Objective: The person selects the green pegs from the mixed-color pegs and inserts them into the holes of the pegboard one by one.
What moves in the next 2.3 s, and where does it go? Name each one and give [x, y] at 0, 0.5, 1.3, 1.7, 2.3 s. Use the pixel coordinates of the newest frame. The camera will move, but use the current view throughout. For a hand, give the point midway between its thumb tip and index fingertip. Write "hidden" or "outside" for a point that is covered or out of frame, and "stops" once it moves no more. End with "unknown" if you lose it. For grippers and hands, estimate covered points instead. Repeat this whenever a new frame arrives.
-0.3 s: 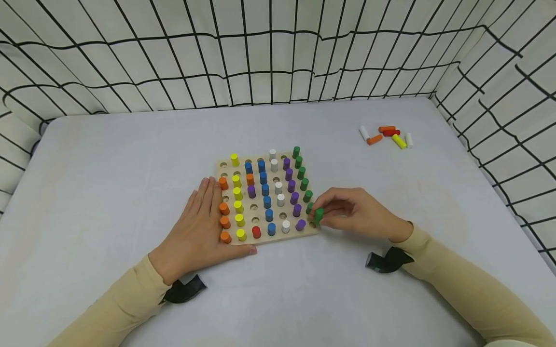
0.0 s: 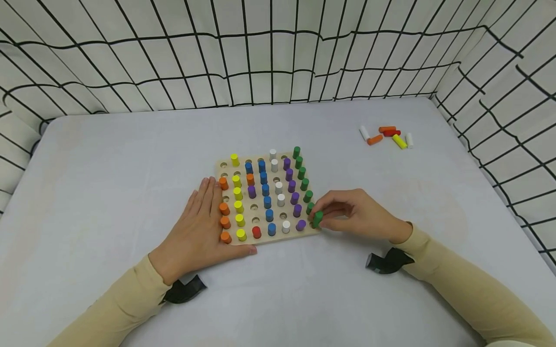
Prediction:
right hand: [306, 220] [304, 223] [304, 222] [307, 220] [319, 205]

